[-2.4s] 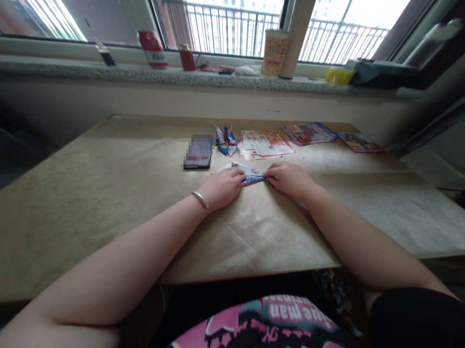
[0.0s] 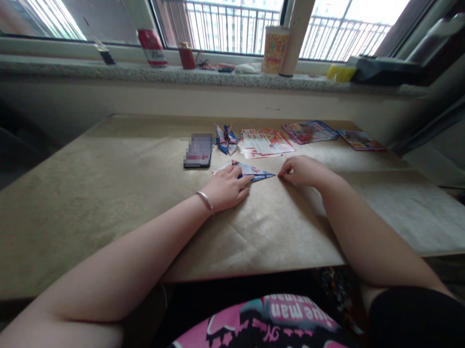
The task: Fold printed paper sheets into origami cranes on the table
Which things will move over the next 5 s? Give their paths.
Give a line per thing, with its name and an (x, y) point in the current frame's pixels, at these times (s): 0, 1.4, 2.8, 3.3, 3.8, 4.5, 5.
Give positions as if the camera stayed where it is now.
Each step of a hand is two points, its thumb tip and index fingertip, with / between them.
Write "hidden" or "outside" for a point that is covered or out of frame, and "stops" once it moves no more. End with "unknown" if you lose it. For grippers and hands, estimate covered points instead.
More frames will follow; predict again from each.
left hand: (249, 189)/(253, 176) (244, 192)/(252, 184) (235, 183)/(236, 177) (238, 179)/(238, 181) (247, 181)/(244, 182) (239, 176)/(234, 179) (237, 175)/(232, 178)
right hand: (286, 176)/(279, 178) (261, 183)/(256, 183) (260, 181)/(258, 181) (255, 180)/(252, 180) (252, 183)/(250, 183) (270, 177)/(268, 178) (278, 177)/(276, 177)

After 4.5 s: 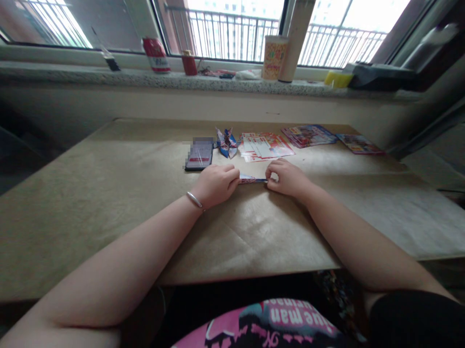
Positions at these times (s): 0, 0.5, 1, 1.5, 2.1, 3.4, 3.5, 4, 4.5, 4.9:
left hand: (239, 179)/(234, 182) (237, 178)/(232, 181) (238, 179)/(232, 182) (245, 183)/(241, 182) (242, 185)/(239, 186) (244, 188)/(247, 176) (245, 187)/(246, 175) (236, 178)/(245, 166) (232, 178)/(240, 173) (236, 180)/(234, 174)
right hand: (269, 181)/(267, 181) (278, 180)/(276, 180) (271, 176)/(270, 174) (253, 185)/(252, 186) (265, 183)/(263, 184) (254, 194)/(256, 172) (254, 195)/(257, 175) (264, 179)/(263, 177) (269, 176)/(266, 162) (269, 174)/(270, 167)

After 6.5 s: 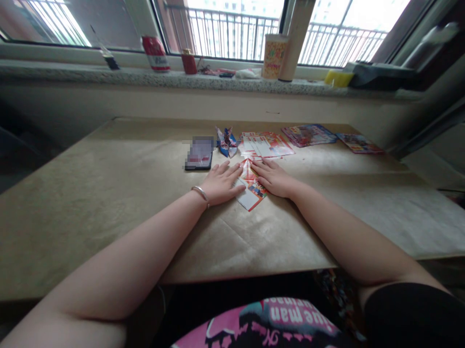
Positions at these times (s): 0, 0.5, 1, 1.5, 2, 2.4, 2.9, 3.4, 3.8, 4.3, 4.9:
partly folded printed paper sheet: (248, 183) (248, 182) (250, 180) (248, 174) (248, 171) (247, 172) (247, 173) (245, 172) (245, 172) (245, 172) (248, 168)
left hand: (245, 187)/(243, 168) (239, 183)/(238, 168) (246, 190)/(251, 183) (245, 206)/(254, 179) (244, 194)/(249, 188) (239, 179)/(238, 183) (237, 178)/(233, 181) (235, 176)/(232, 178) (236, 174)/(232, 177) (236, 173)/(232, 176) (239, 181)/(243, 179)
right hand: (257, 179)/(250, 166) (266, 177)/(256, 166) (260, 187)/(252, 177) (259, 188)/(252, 182) (263, 185)/(258, 186) (262, 184)/(260, 187) (260, 184)/(252, 178) (256, 187)/(248, 183) (255, 183)/(247, 181) (255, 183)/(247, 180) (259, 179)/(251, 177)

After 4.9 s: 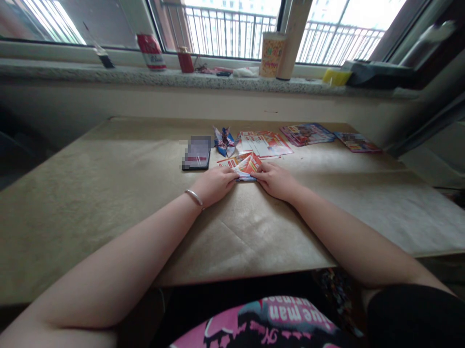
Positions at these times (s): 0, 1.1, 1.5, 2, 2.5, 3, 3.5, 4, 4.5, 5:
left hand: (237, 181)/(241, 179) (245, 189)/(246, 177) (249, 191)/(251, 177) (248, 193)/(253, 179) (246, 191)/(253, 179) (246, 191)/(253, 179) (245, 191)/(253, 179) (246, 193)/(254, 180) (242, 189)/(248, 182) (232, 185)/(240, 185)
right hand: (257, 179)/(249, 177) (261, 180)/(256, 180) (266, 179)/(260, 181) (265, 180)/(258, 182) (276, 178)/(266, 183) (285, 178)/(276, 183) (271, 178)/(260, 183) (265, 181)/(253, 183) stops

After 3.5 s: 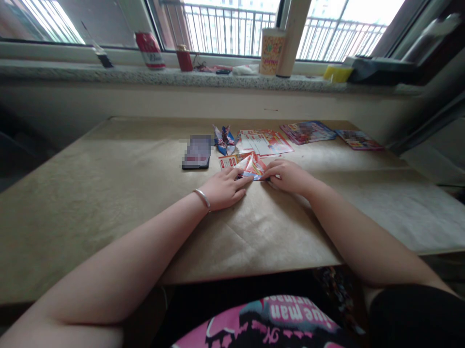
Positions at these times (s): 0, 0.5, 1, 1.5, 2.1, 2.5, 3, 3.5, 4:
left hand: (246, 190)/(253, 177) (247, 192)/(254, 178) (243, 187)/(249, 181) (232, 184)/(241, 184) (220, 181)/(224, 186) (223, 183)/(222, 186) (229, 181)/(234, 177) (235, 185)/(236, 179) (246, 189)/(244, 177)
right hand: (271, 177)/(260, 182) (265, 180)/(254, 182) (266, 180)/(255, 182) (265, 180)/(255, 182) (266, 180)/(255, 183) (274, 177)/(265, 182) (286, 173)/(279, 180) (272, 175)/(261, 175) (257, 188)/(248, 181)

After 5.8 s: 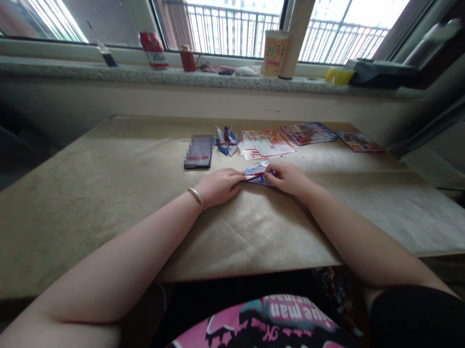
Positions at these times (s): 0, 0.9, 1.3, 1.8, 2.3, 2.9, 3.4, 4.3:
partly folded printed paper sheet: (258, 174) (268, 178) (259, 178) stops
left hand: (240, 186)/(248, 179) (245, 192)/(254, 184) (247, 195)/(256, 184) (246, 191)/(253, 183) (248, 191)/(251, 184) (247, 194)/(253, 186) (247, 189)/(247, 188) (239, 186)/(243, 188)
right hand: (265, 176)/(264, 178) (276, 176)/(275, 178) (260, 180)/(265, 180) stops

